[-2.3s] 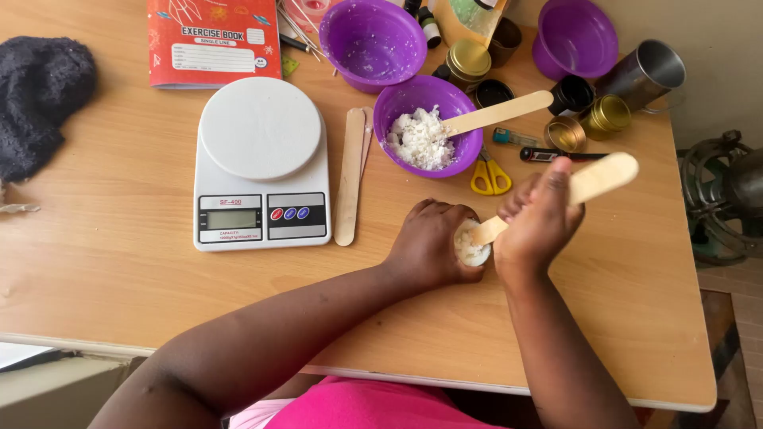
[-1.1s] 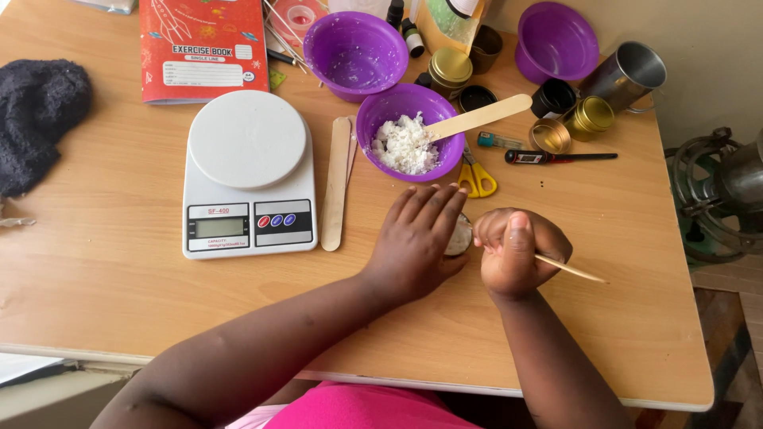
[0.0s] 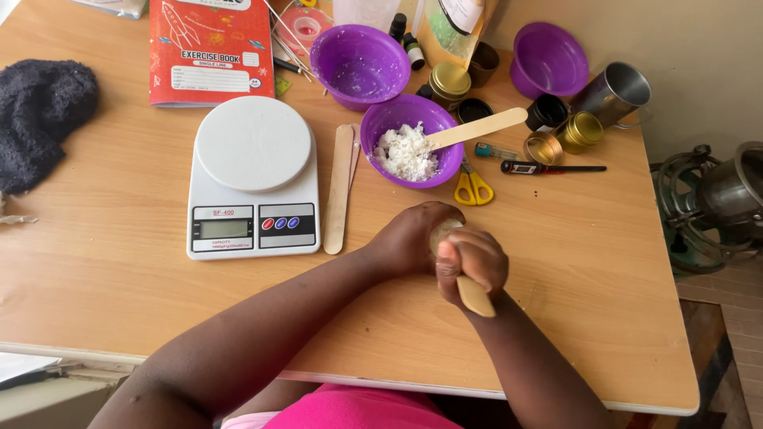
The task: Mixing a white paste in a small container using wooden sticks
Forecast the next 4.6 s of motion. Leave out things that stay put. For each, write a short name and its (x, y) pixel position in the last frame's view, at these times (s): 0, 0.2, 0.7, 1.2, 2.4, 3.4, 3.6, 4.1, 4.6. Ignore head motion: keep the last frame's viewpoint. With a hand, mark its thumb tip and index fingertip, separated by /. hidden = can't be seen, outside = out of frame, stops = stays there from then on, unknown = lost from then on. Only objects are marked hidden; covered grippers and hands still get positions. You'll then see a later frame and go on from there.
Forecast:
flat wooden stirring stick: (467, 284) (470, 264) (497, 189) (522, 190) (516, 249) (529, 235) (512, 228) (523, 221) (518, 216)
left hand: (456, 266)/(465, 225) (453, 265)/(462, 222) (452, 268)/(454, 224) (454, 270)/(462, 220) (447, 264)/(460, 211) (441, 266)/(460, 216) (442, 268)/(461, 217) (441, 270)/(466, 219) (439, 275)/(463, 226)
right hand: (445, 244)/(448, 253) (451, 229)/(449, 249) (478, 158)/(469, 205) (511, 153)/(501, 196) (493, 222)/(490, 255) (523, 204)/(508, 243) (495, 208)/(492, 243) (505, 205)/(509, 238) (495, 196)/(499, 230)

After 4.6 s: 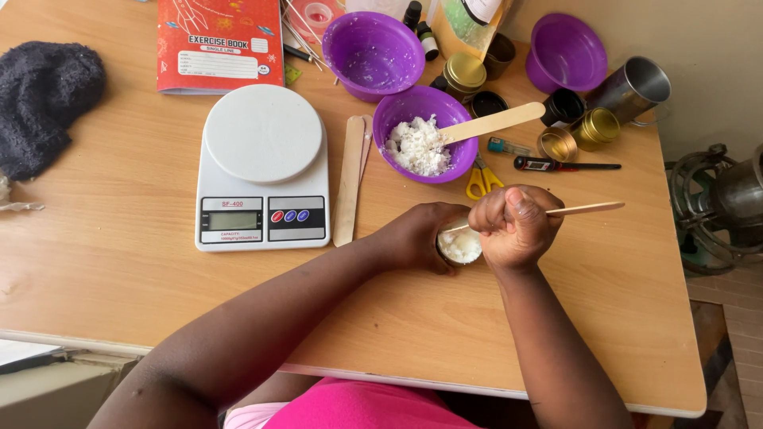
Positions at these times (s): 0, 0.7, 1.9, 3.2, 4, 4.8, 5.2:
flat wooden stirring stick: (534, 216) (507, 173) (552, 222) (542, 192) (543, 197) (532, 185) (528, 182)
right hand: (510, 195)/(513, 230) (474, 162)/(490, 197) (549, 189)/(536, 229) (541, 169)/(538, 204) (541, 179)/(538, 213) (529, 166)/(530, 200) (512, 175)/(521, 204)

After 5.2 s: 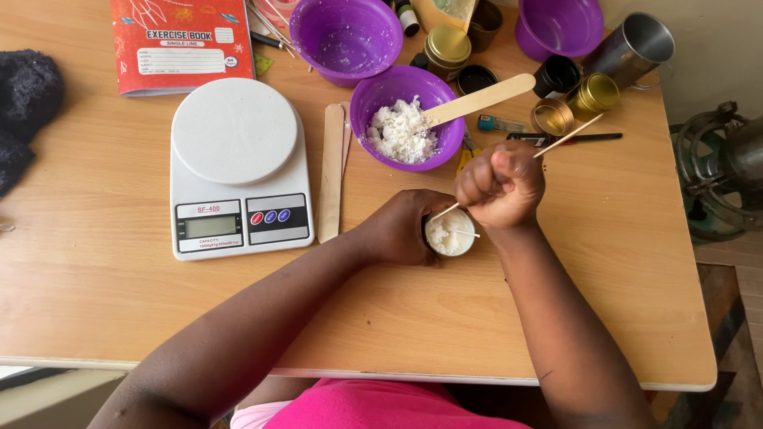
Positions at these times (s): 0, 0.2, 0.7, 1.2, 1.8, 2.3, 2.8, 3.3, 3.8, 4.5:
flat wooden stirring stick: (516, 166) (485, 207) (537, 200) (542, 193) (535, 183) (523, 198) (531, 215) (527, 191) (534, 184) (546, 195)
left hand: (437, 266)/(458, 218) (434, 267)/(451, 221) (442, 278)/(445, 206) (441, 269)/(456, 212) (439, 270)/(458, 217) (437, 272)/(461, 217) (441, 274)/(459, 215) (438, 273)/(461, 216) (437, 272)/(461, 215) (440, 275)/(464, 220)
right hand: (499, 159)/(511, 189) (430, 208)/(460, 233) (514, 180)/(522, 217) (538, 163)/(533, 202) (527, 158)/(526, 196) (494, 193)/(501, 221) (505, 187)/(502, 223) (515, 176)/(519, 211) (535, 160)/(531, 196) (527, 177)/(532, 210)

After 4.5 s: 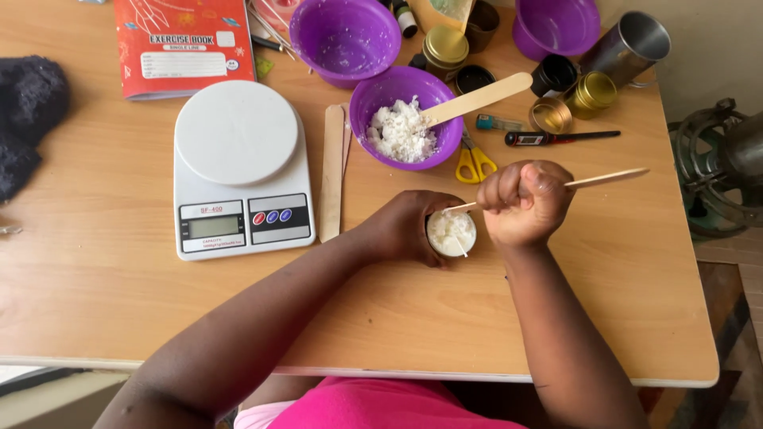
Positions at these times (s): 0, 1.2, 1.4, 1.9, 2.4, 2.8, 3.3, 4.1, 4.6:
flat wooden stirring stick: (545, 191) (533, 189) (528, 190) (545, 187) (533, 179) (528, 180) (470, 261) (547, 209) (526, 208)
right hand: (526, 173)/(532, 206) (518, 171)/(523, 203) (507, 173)/(516, 206) (531, 174)/(534, 205) (525, 161)/(526, 194) (507, 176)/(518, 202) (413, 254)/(432, 256) (517, 189)/(526, 225) (485, 200)/(488, 226)

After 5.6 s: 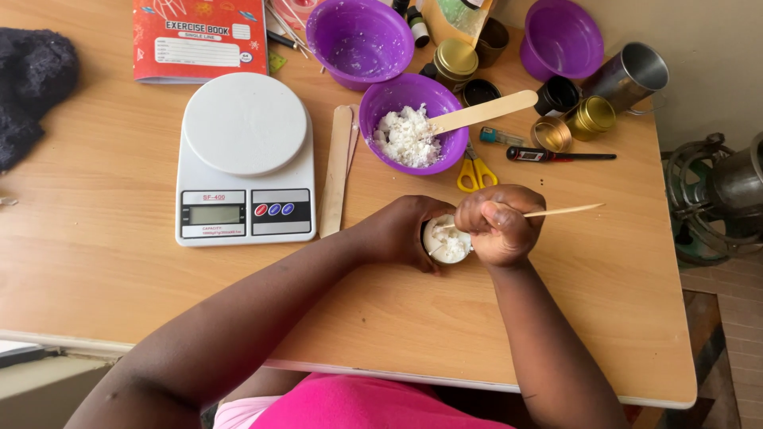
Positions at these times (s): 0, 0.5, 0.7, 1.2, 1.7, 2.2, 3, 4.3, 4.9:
small round tin of white paste: (446, 240) (447, 240) (445, 240) (443, 238) (447, 240) (445, 234) (440, 161) (442, 118) (430, 96)
flat wooden stirring stick: (522, 216) (522, 246) (519, 260) (509, 248) (526, 193) (538, 229) (550, 209) (496, 181) (495, 184)
left hand: (435, 277)/(457, 227) (435, 278)/(459, 226) (436, 277)/(462, 224) (435, 274)/(459, 223) (437, 280)/(468, 216) (430, 268)/(448, 205) (423, 167)/(473, 116) (430, 114)/(468, 110) (413, 83)/(456, 69)
right hand: (484, 214)/(494, 232) (487, 231)/(488, 252) (478, 247)/(491, 264) (465, 230)/(472, 252) (503, 173)/(512, 206) (503, 206)/(503, 238) (521, 183)/(480, 162) (466, 158)/(456, 164) (477, 164)/(468, 173)

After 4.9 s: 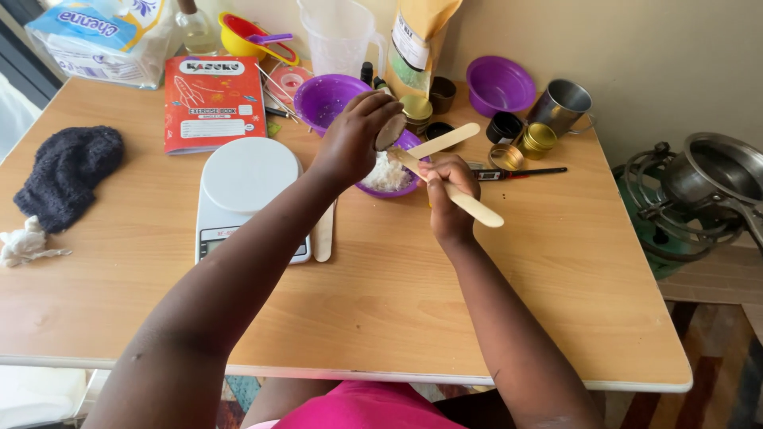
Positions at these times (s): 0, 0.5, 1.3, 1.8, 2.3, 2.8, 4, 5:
small round tin of white paste: (387, 130) (390, 134) hidden hidden (391, 119) (416, 243) stops
flat wooden stirring stick: (446, 187) (439, 189) (435, 189) (443, 186) (452, 179) (503, 177) (486, 207) (442, 201)
left hand: (373, 122)/(403, 108) (379, 136)/(400, 110) (380, 128)/(413, 112) (407, 140)/(429, 128) (377, 126)/(398, 94) (409, 276)/(422, 225) (431, 278)/(426, 216) (427, 269)/(424, 227)
right hand: (428, 174)/(424, 182) (423, 174)/(420, 182) (418, 173)/(417, 178) (430, 165)/(426, 178) (442, 159)/(434, 168) (503, 150)/(486, 175) (480, 174)/(476, 210) (428, 175)/(421, 214)

